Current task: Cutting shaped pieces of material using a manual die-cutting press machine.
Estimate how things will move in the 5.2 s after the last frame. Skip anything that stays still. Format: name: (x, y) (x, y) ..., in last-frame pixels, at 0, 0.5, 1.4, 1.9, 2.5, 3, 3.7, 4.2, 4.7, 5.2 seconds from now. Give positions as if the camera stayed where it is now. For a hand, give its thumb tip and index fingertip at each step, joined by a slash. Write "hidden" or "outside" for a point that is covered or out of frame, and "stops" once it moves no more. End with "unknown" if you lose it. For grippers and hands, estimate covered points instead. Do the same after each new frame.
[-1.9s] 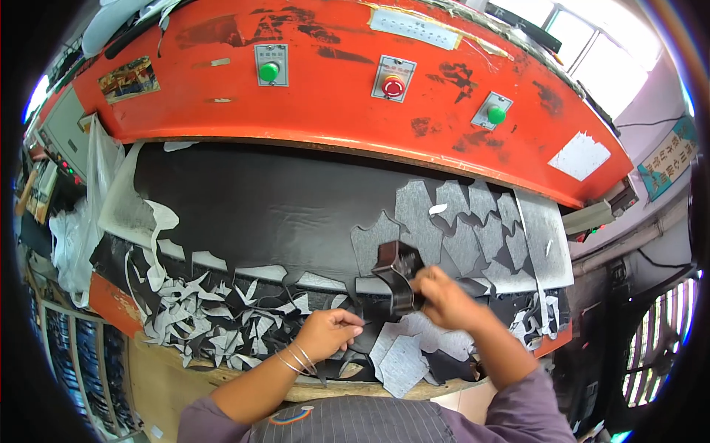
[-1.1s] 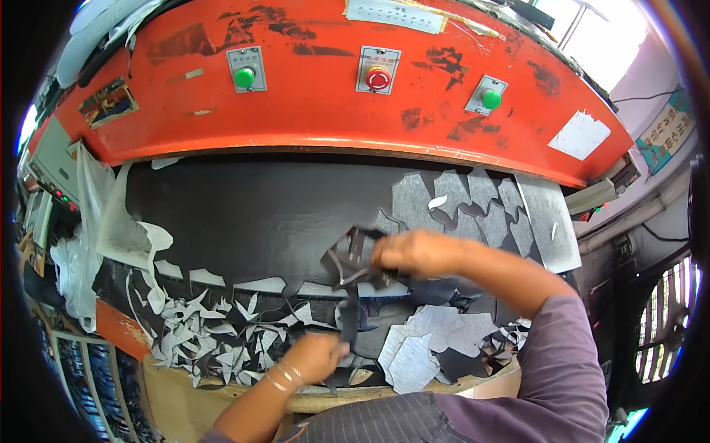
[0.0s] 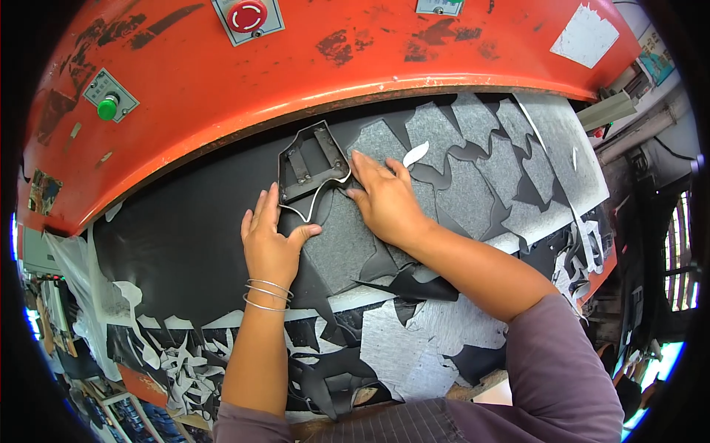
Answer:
shaped metal cutting die: (312, 168) (312, 181) (301, 228) (294, 262) (316, 215) (328, 409) (268, 295) (264, 278) (267, 265) (264, 256)
large black leather sheet: (211, 238) (201, 251) (227, 250) (227, 250) (227, 250) (227, 250) (227, 250) (227, 250) (227, 250) (183, 244)
sliding press table with white cutting board: (316, 310) (316, 308) (307, 288) (300, 290) (297, 294) stops
grey-backed cut leather piece: hidden hidden hidden hidden hidden (259, 303) (310, 419) (319, 405) stops
left hand: (319, 229)/(273, 188) (320, 240)/(271, 195) (340, 440)/(331, 434) (327, 438)/(324, 430) (293, 397)/(295, 377) (280, 328)/(250, 277) (302, 408)/(290, 373) (283, 319)/(229, 268) (285, 313)/(226, 260) (278, 313)/(219, 260)
right hand: (354, 193)/(358, 154) (358, 202)/(371, 151) outside/(349, 429) (339, 435)/(338, 409) (297, 211)/(323, 185) (340, 404)/(336, 384) (316, 315)/(308, 313) (306, 302)/(318, 254) (310, 282)/(306, 245) (302, 283)/(300, 243)

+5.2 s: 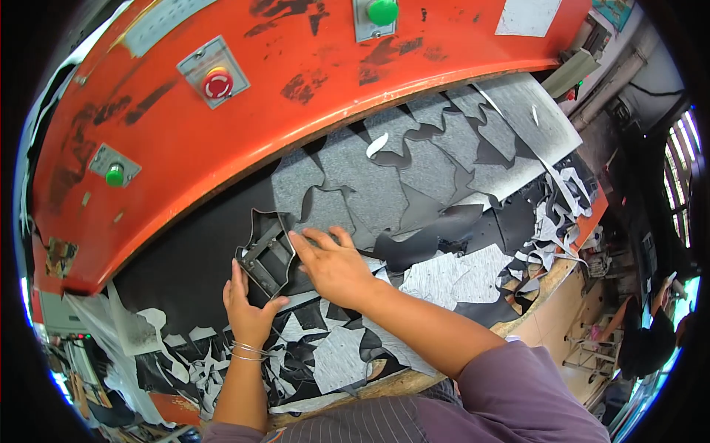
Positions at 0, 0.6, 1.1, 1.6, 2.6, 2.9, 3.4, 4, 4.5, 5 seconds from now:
shaped metal cutting die: (267, 253) (230, 342) hidden hidden hidden hidden (266, 412) (279, 407) (267, 398) (231, 235)
large black leather sheet: (200, 260) (197, 308) stops
sliding press table with white cutting board: (305, 293) (240, 367) (237, 325) (202, 322) (265, 325) stops
grey-backed cut leather piece: hidden hidden hidden hidden hidden hidden (319, 382) (353, 371) stops
left hand: (287, 302)/(231, 262) (123, 299)/(131, 307) (335, 382)/(329, 380) (358, 356)/(343, 351) (287, 441)/(324, 434) outside/(314, 419) (291, 379)/(287, 369) (304, 374)/(295, 369) (311, 375)/(283, 354) (316, 396)/(300, 362)
right hand: (302, 269)/(294, 235) (526, 23)/(575, 11) (353, 325)/(338, 305) (261, 270)/(268, 213) (340, 417)/(323, 386) outside/(336, 423) (314, 399)/(298, 369) (315, 399)/(273, 387) (313, 396)/(269, 385) (274, 236)/(247, 232)

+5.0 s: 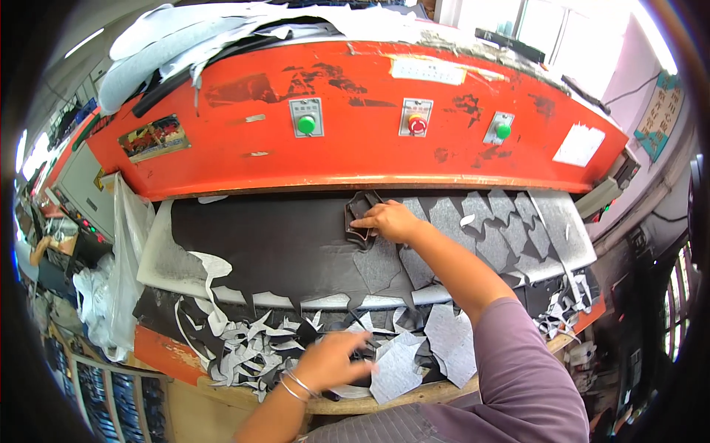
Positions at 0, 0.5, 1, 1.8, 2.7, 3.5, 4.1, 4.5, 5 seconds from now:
shaped metal cutting die: (363, 218) (363, 209) (367, 210) hidden (369, 208) (384, 306) (314, 267) (321, 258) (324, 259)
large black leather sheet: (283, 241) (283, 241) (278, 232) (274, 238) (274, 238) (274, 238) (274, 238) (274, 238) (267, 237)
sliding press table with white cutting board: (338, 301) (338, 301) (362, 298) (347, 300) (347, 300) (347, 300) (347, 300) (347, 300) (333, 295)
left hand: (377, 366)/(367, 336) (362, 247)/(338, 226) (364, 248)/(342, 226) (354, 359)/(341, 365) (352, 358)/(357, 348) (369, 361)/(361, 357) (317, 299)/(290, 270) (317, 294)/(295, 267) (319, 295)/(297, 268)
right hand: (372, 239)/(353, 227) (380, 236)/(396, 208) (382, 239)/(399, 209) (431, 362)/(432, 334) (341, 239)/(368, 220) (392, 339)/(385, 309) (346, 281)/(339, 257) (335, 283)/(353, 250) (336, 285)/(354, 253)

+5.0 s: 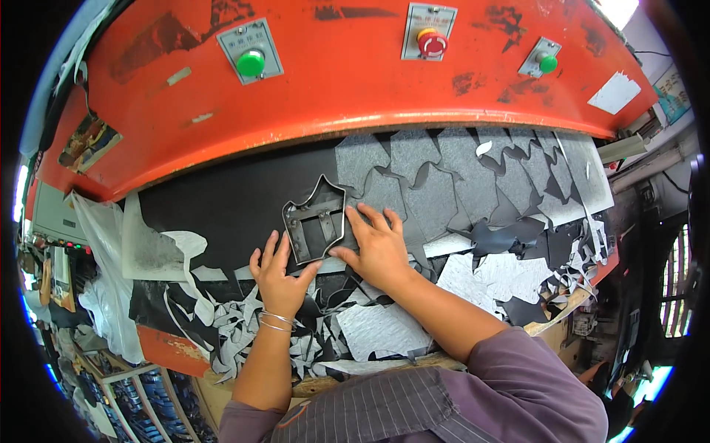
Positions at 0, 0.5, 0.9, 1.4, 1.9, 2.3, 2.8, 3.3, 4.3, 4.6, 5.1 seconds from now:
shaped metal cutting die: (315, 221) (317, 313) (311, 285) (307, 259) (304, 239) (344, 312) (298, 261) (287, 181) (301, 161) (304, 166) hidden
large black leather sheet: (238, 210) (217, 231) (217, 231) (217, 231) (217, 231) (217, 231) (217, 231) (217, 231) (217, 231) (207, 197) (250, 281)
sliding press table with white cutting board: (333, 264) (356, 303) (356, 303) (332, 282) (324, 273) (324, 273) (324, 273) (324, 273) (324, 273) (342, 266) (348, 307)
grey-backed cut leather piece: hidden hidden hidden hidden hidden (370, 299) (335, 360) stops
left hand: (317, 265)/(285, 237) (258, 274)/(251, 269) (311, 391)/(301, 391) (323, 413)/(319, 410) (283, 276)/(291, 263) (360, 290)/(367, 267) (324, 358)/(312, 348) (297, 222)/(282, 202) (300, 212)/(272, 187) (302, 215)/(274, 186) (260, 134)/(244, 155)
right hand: (334, 253)/(352, 209) (643, 163)/(646, 144) (458, 352)/(466, 319) (361, 416)/(359, 404) (299, 260)/(325, 230) (364, 322)/(370, 272) (356, 280)/(294, 242) (335, 180)/(287, 196) (340, 190)/(344, 152) (339, 195)/(351, 150) (596, 66)/(615, 77)

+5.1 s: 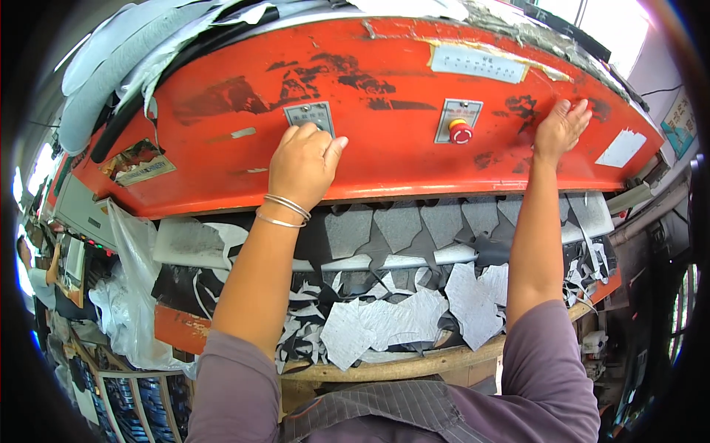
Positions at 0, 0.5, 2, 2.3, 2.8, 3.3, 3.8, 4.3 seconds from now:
shaped metal cutting die: hidden hidden (384, 299) (409, 283) (344, 211) (472, 270) stops
large black leather sheet: (311, 235) (311, 235) (311, 235) (246, 223) (253, 233) (288, 218) (268, 213) (253, 209)
sliding press table with white cutting board: (377, 262) (365, 267) (335, 274) stops
grey-backed cut leather piece: hidden hidden (380, 273) (380, 273) (380, 273) (380, 273) (338, 241) (333, 238)
left hand: (339, 139)/(324, 151) (316, 370)/(308, 371) (351, 225)/(328, 194) (359, 216)/(353, 214) (329, 264)/(327, 253) (218, 194)/(220, 207) (191, 208)/(177, 205) (292, 215)/(284, 194)
right hand: (566, 104)/(587, 110) (483, 175)/(475, 164) (393, 304)/(394, 276) (422, 279)/(421, 269) (358, 236)/(350, 224) (458, 284)/(461, 272) (335, 280)/(332, 247) (331, 249)/(346, 218)

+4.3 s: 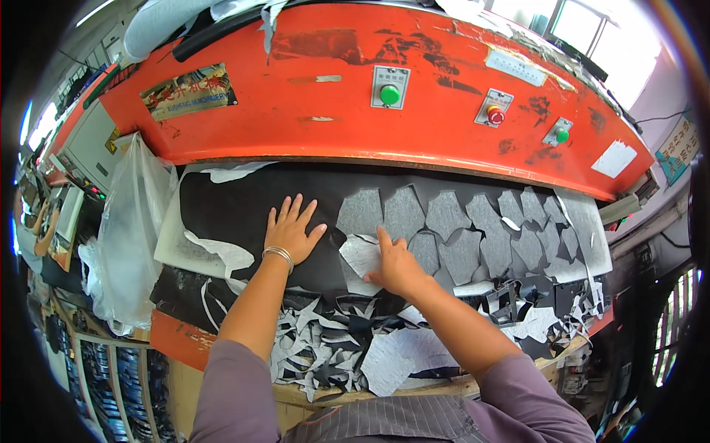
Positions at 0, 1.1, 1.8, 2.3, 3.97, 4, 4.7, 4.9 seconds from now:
shaped metal cutting die: (505, 301) (515, 299) (291, 254) (300, 252) (305, 253) stops
large black leather sheet: (277, 216) (277, 232) (267, 217) stops
grey-backed cut leather piece: (359, 255) (442, 368) hidden hidden hidden hidden hidden hidden
left hand: (321, 227)/(311, 202) (200, 214)/(197, 225) (239, 252)/(226, 229) (282, 278)/(258, 244) (268, 285)/(257, 267) (269, 286)/(257, 266) (277, 283)/(271, 270) (280, 283)/(271, 266)
right hand: (365, 270)/(382, 237) (504, 326)/(523, 286) (287, 283)/(293, 246) (329, 283)/(343, 248) (322, 250)/(328, 234) (325, 256)/(332, 241) (314, 292)/(346, 243) (314, 294)/(346, 242)

